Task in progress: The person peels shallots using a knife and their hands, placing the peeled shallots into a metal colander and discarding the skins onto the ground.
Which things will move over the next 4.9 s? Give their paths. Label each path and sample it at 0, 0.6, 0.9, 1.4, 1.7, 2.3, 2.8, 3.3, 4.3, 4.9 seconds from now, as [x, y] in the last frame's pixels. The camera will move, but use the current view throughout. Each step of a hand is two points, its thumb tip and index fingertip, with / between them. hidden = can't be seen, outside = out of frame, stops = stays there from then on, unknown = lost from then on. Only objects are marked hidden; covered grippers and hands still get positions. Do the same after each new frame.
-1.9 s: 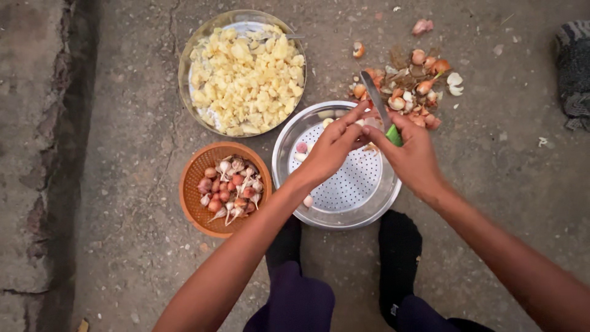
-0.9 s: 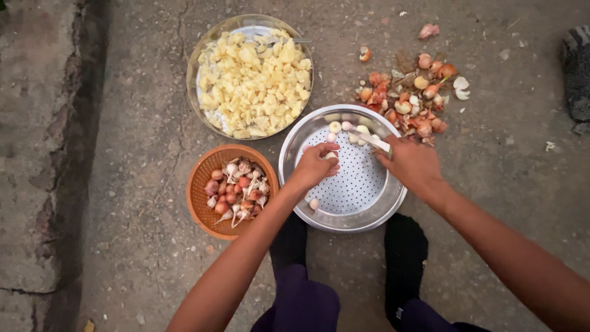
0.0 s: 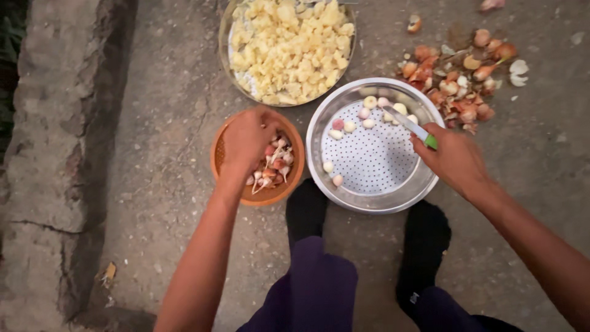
green-handled knife: [412, 127] [406, 132] [395, 138] [405, 148] [425, 154] [447, 87] [482, 69] [494, 89] [432, 68] [421, 60]
small reddish shallot: [245, 175] [245, 175] [245, 175] [272, 154] [318, 137] [399, 139] [488, 129] [530, 165] [445, 127] [396, 76]
left hand: [273, 125]/[273, 120] [235, 149]/[231, 147] [245, 150]/[240, 143] [269, 144]/[258, 142] [314, 127]/[313, 111] [373, 114]/[387, 84] [439, 83]/[454, 61] [483, 123]/[484, 112] [428, 107]/[435, 106] [394, 87]/[386, 76]
right hand: [414, 140]/[421, 131] [408, 146]/[417, 134] [401, 155]/[407, 142] [411, 166]/[417, 151] [423, 168]/[427, 154] [460, 117]/[445, 116] [496, 110]/[471, 111] [508, 127]/[477, 116] [442, 104]/[422, 115] [434, 74]/[426, 74]

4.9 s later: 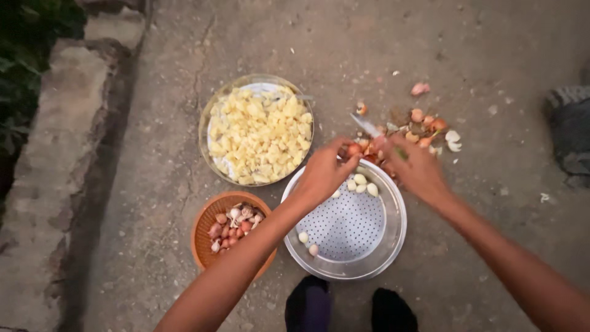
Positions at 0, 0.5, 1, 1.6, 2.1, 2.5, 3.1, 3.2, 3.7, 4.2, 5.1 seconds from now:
green-handled knife: [378, 135] [360, 147] [405, 142] [374, 149] [368, 139] [369, 139] [403, 113] [382, 124] [389, 127] [353, 143] [367, 137]
small reddish shallot: [354, 149] [346, 136] [336, 140] [350, 148] [362, 153] [363, 150] [351, 146] [353, 148] [347, 141] [347, 140] [340, 145]
left hand: [358, 156]/[352, 147] [353, 140]/[345, 137] [342, 147]/[336, 137] [345, 154]/[350, 147] [359, 159]/[368, 150] [364, 156]/[366, 143] [354, 156]/[361, 134] [356, 156]/[364, 134] [345, 142]/[344, 136] [334, 139]/[352, 140] [338, 145]/[347, 140]
right hand: [388, 145]/[384, 144] [372, 160]/[378, 157] [408, 155]/[416, 150] [378, 160]/[370, 170] [370, 154]/[364, 160] [376, 154]/[365, 166] [386, 136]/[409, 135] [370, 141]/[387, 137] [393, 146]/[392, 146] [357, 166]/[361, 154] [364, 157]/[367, 152]

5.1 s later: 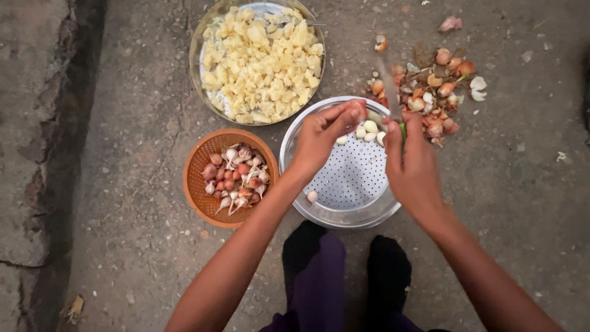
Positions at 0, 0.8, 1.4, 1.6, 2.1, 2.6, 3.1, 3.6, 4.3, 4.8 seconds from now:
green-handled knife: [394, 101] [451, 90] [490, 93] [479, 93] [468, 96] [422, 92] [414, 120] [408, 102] [422, 95] [420, 102]
small reddish shallot: [358, 112] [421, 104] [458, 104] [442, 106] [428, 103] [401, 106] [396, 116] [392, 113] [387, 117] [381, 124]
left hand: [355, 110]/[365, 101] [418, 90]/[427, 85] [458, 104]/[454, 91] [444, 115]/[446, 96] [425, 108]/[428, 92] [396, 108]/[400, 101] [391, 119]/[395, 109] [387, 117]/[392, 103] [384, 118]/[396, 101] [386, 128]/[389, 109]
right hand: [388, 128]/[391, 120] [430, 110]/[426, 109] [463, 105]/[456, 106] [456, 107]/[446, 107] [447, 95]/[456, 88] [405, 113]/[408, 103] [395, 126]/[401, 109] [398, 117]/[399, 109] [396, 116]/[399, 109] [395, 127]/[397, 120]

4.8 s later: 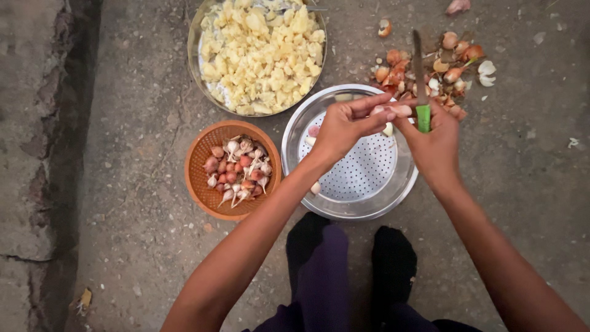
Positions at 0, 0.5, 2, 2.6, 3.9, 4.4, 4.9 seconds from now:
green-handled knife: [420, 88] [397, 93] [431, 131] [440, 163] [456, 130] [409, 144] [393, 125]
metal colander: [350, 152] [350, 152] [361, 164] stops
small reddish shallot: [380, 113] [387, 119] [321, 162] [319, 163] [323, 185] stops
large pinkish shallot: [211, 164] [211, 164] [211, 164] [211, 164] hidden [205, 172] [281, 121]
left hand: [385, 116]/[389, 96] [376, 110]/[384, 89] [325, 167]/[323, 153] [322, 167]/[321, 154] [251, 142]/[251, 132] [207, 167]/[213, 161] [286, 132]/[285, 107]
right hand: [394, 115]/[396, 108] [382, 122]/[389, 110] [420, 147]/[438, 128] [446, 174]/[448, 155] [445, 159]/[466, 130] [403, 162]/[413, 148] [394, 142]/[391, 144]

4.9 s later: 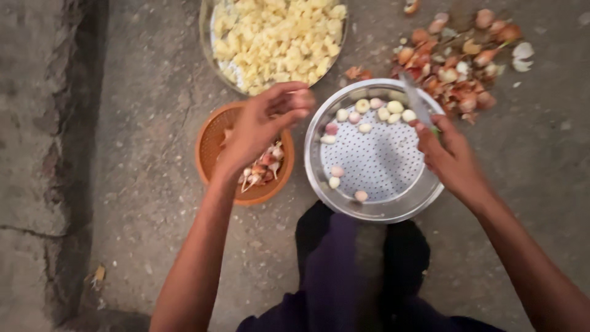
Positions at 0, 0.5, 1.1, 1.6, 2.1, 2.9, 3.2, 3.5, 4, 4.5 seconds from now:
green-handled knife: [419, 109] [441, 51] [449, 32] [445, 32] [458, 58] [460, 54] [456, 52] [461, 27] [459, 37] [458, 33]
large pinkish shallot: [302, 99] [426, 64] [445, 50] [425, 29] [432, 30] [452, 43] [445, 44] [437, 37] [439, 46] [432, 47]
left hand: [305, 112]/[305, 85] [428, 77]/[440, 55] [451, 67]/[444, 58] [429, 37]/[423, 28] [429, 44]/[433, 27] [409, 38]/[417, 17] [433, 42]/[440, 34] [428, 41]/[429, 35] [418, 34]/[422, 34] [421, 47]/[430, 60]
right hand: [420, 128]/[415, 129] [442, 69]/[438, 75] [458, 56]/[436, 59] [456, 53]/[448, 77] [450, 31]/[443, 45] [472, 31]/[436, 57] [467, 32]/[432, 58] [455, 44]/[436, 60] [438, 56]/[445, 47] [432, 59]/[443, 40]

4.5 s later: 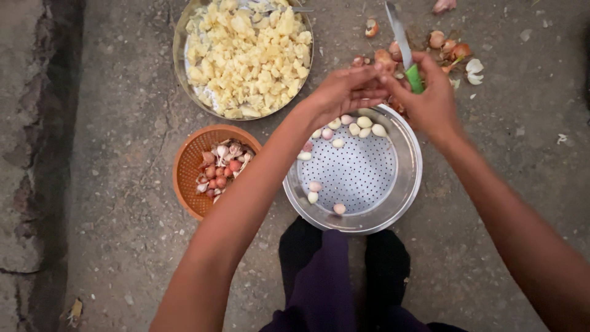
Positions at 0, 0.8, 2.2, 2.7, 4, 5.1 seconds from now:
green-handled knife: [406, 53] [377, 49] [386, 53] [396, 54] [388, 81] [425, 56]
large pinkish shallot: [384, 66] [375, 67] [374, 71] [356, 70] [368, 94] [370, 98]
left hand: [376, 67]/[387, 77] [378, 68]/[387, 70] [378, 79]/[363, 67] [351, 72]/[353, 70] [365, 102]/[373, 91] [359, 99]/[374, 98]
right hand: [386, 77]/[395, 60] [371, 75]/[393, 66] [396, 75]/[383, 89] [413, 68]/[403, 89] [377, 104]/[374, 92] [416, 81]/[437, 49]

